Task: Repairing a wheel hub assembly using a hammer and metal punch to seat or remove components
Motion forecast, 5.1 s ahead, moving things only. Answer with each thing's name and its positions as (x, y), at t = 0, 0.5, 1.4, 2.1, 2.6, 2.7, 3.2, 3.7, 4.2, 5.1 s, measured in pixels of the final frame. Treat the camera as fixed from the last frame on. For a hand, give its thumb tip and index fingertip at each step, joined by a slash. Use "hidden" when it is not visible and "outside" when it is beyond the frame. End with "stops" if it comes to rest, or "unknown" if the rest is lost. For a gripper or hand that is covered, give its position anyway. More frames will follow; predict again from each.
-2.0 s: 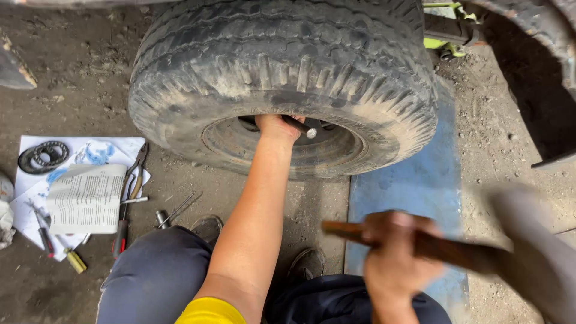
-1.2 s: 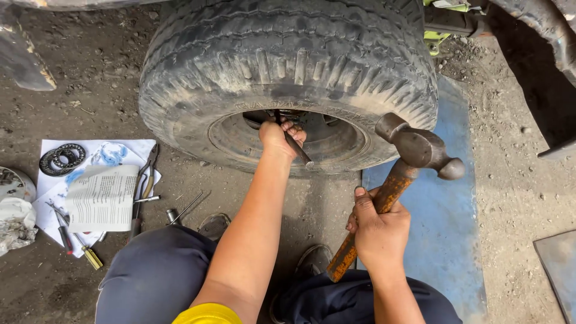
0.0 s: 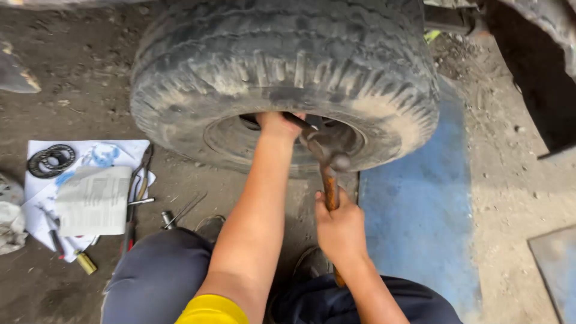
ball-peen hammer with orange handle: (330, 187) (408, 194) (363, 187) (393, 190) (406, 189) (404, 190) (375, 195) (361, 200) (441, 258) (385, 195)
dark metal punch: (293, 120) (294, 142) (301, 116) (294, 131) (294, 136) (296, 134) (296, 131) (299, 120) (300, 117) (294, 136)
left hand: (286, 104)/(285, 107) (285, 121)/(285, 120) (288, 103)/(286, 103) (283, 116)/(283, 116) (285, 115)/(284, 113) (286, 113)/(284, 112) (283, 115)/(283, 112) (288, 105)/(285, 104) (287, 101)/(286, 100) (285, 115)/(285, 112)
right hand: (325, 194)/(332, 209) (371, 190)/(376, 209) (342, 194)/(343, 207) (359, 194)/(363, 213) (366, 193)/(373, 212) (364, 194)/(370, 213) (346, 200)/(352, 220) (333, 197)/(337, 218) (358, 208)/(357, 218) (353, 200)/(359, 218)

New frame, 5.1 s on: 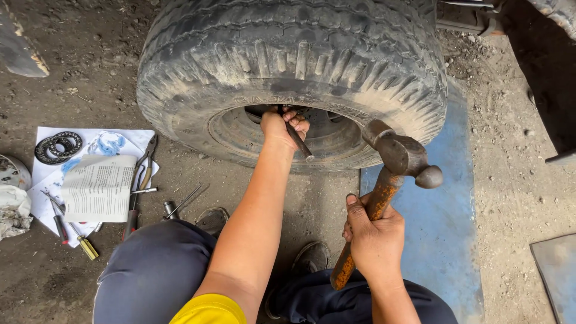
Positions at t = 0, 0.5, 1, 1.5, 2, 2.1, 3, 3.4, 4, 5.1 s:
ball-peen hammer with orange handle: (383, 193) (366, 194) (350, 195) (337, 182) (405, 195) (408, 194) (329, 185) (317, 187) (359, 212) (409, 271)
dark metal punch: (293, 135) (298, 132) (302, 119) (298, 121) (287, 145) (287, 141) (293, 117) (286, 112) (288, 141) (296, 118)
left hand: (284, 114)/(284, 111) (284, 113)/(283, 111) (284, 98)/(285, 101) (281, 98)/(284, 98) (277, 118)/(280, 120) (277, 119)/(280, 122) (284, 102)/(281, 102) (282, 104)/(280, 104) (281, 117)/(282, 121) (282, 97)/(284, 99)
right hand: (350, 198)/(356, 217) (340, 201)/(347, 224) (323, 191)/(320, 206) (327, 191)/(331, 208) (364, 195)/(374, 212) (366, 195)/(376, 211) (311, 191)/(320, 207) (308, 196)/(317, 211) (328, 208)/(330, 230) (347, 217)/(343, 215)

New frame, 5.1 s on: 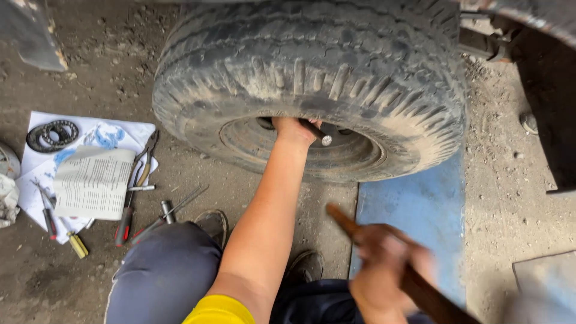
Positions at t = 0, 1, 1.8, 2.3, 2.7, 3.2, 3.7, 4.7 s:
ball-peen hammer with orange handle: (428, 297) (391, 242) (376, 242) (351, 245) (344, 261) (349, 246) (348, 260) (350, 259)
dark metal punch: (311, 128) (313, 140) (305, 162) (302, 166) (302, 165) (295, 173) (302, 172) (308, 170)
left hand: (299, 105)/(301, 108) (315, 137)/(318, 152) (308, 128)/(314, 145) (307, 124)/(311, 143) (308, 124)/(310, 143) (308, 123)/(309, 142) (310, 127)/(312, 144) (311, 127)/(313, 144)
right hand: (366, 237)/(360, 234) (377, 246)/(391, 251) (349, 243)/(355, 236) (331, 241)/(330, 238) (326, 256)/(324, 260) (331, 230)/(332, 240) (330, 248)/(330, 248) (329, 249)/(329, 255)

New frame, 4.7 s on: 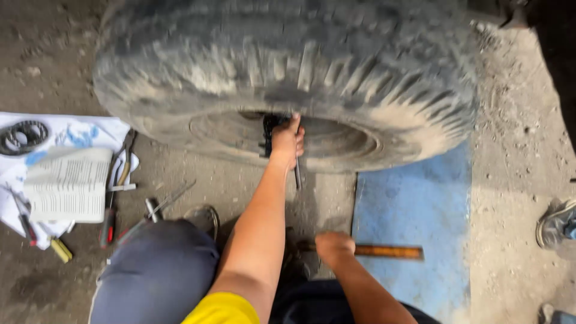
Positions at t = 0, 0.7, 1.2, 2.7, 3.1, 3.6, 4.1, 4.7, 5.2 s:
ball-peen hammer with orange handle: (347, 249) (347, 236) (344, 239) (351, 245) (352, 244) (348, 238) (350, 244) (342, 233) (343, 229)
dark metal punch: (296, 157) (288, 157) (290, 150) (294, 156) (289, 157) (287, 147) (288, 151) (290, 156) (289, 147)
right hand: (324, 241)/(324, 246) (327, 233)/(327, 242) (329, 228)/(328, 234) (332, 242)/(330, 245) (330, 234)/(330, 241) (328, 236)/(329, 241) (332, 237)/(329, 242) (321, 228)/(319, 233) (329, 232)/(334, 232)

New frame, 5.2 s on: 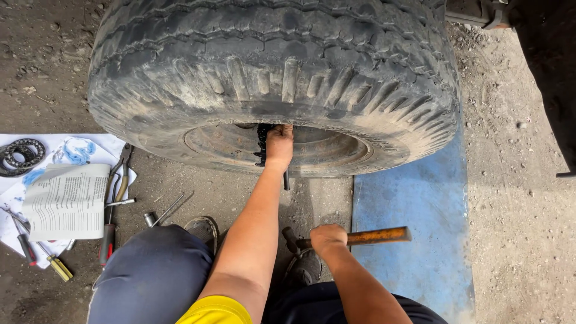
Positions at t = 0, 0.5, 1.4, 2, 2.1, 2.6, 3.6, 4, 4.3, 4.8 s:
ball-peen hammer with orange handle: (340, 239) (346, 239) (343, 228) (342, 247) (345, 242) (351, 239) (409, 245) (494, 259) (450, 287) (426, 269)
dark metal punch: (284, 160) (285, 168) (284, 159) (284, 165) (284, 158) (286, 171) (184, 224) (183, 176) (236, 170) (258, 159)
left hand: (289, 126)/(292, 142) (290, 130)/(287, 142) (286, 128)/(292, 146) (287, 124)/(289, 144) (286, 123)/(289, 144) (283, 123)/(292, 144) (212, 227)/(204, 219) (194, 191)/(183, 190) (248, 171)/(243, 162) (253, 133)/(264, 143)
right hand: (326, 243)/(332, 243) (326, 227)/(325, 234) (325, 226)/(323, 231) (322, 235)/(321, 242) (327, 240)/(326, 244) (335, 226)/(332, 230) (380, 232)/(371, 224) (460, 232)/(465, 233) (427, 249)/(423, 249) (408, 258)/(415, 256)

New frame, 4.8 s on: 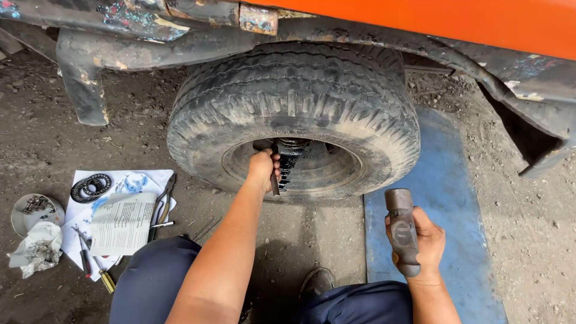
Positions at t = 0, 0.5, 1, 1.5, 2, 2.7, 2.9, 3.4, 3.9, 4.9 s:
ball-peen hammer with orange handle: (402, 236) (385, 237) (336, 219) (358, 224) (310, 195) (367, 227) (316, 200) (315, 196) (453, 216) (430, 199)
dark metal punch: (273, 171) (282, 161) (293, 152) (294, 149) (287, 145) (288, 146) (290, 154) (289, 145) (265, 184) (272, 184)
left hand: (269, 152)/(277, 158) (277, 148)/(281, 145) (283, 142)/(281, 142) (281, 140)/(280, 141) (278, 140)/(278, 141) (280, 140)/(280, 143) (281, 139)/(281, 142) (283, 141)/(283, 145) (282, 160)/(281, 167) (277, 169)/(280, 173)
right hand: (389, 230)/(392, 226) (377, 236)/(384, 234) (318, 209)/(322, 227) (323, 200)/(322, 208) (302, 201)/(306, 214) (332, 202)/(328, 216) (310, 196)/(313, 208) (306, 202)/(315, 217) (459, 214)/(442, 182) (396, 198)/(401, 194)

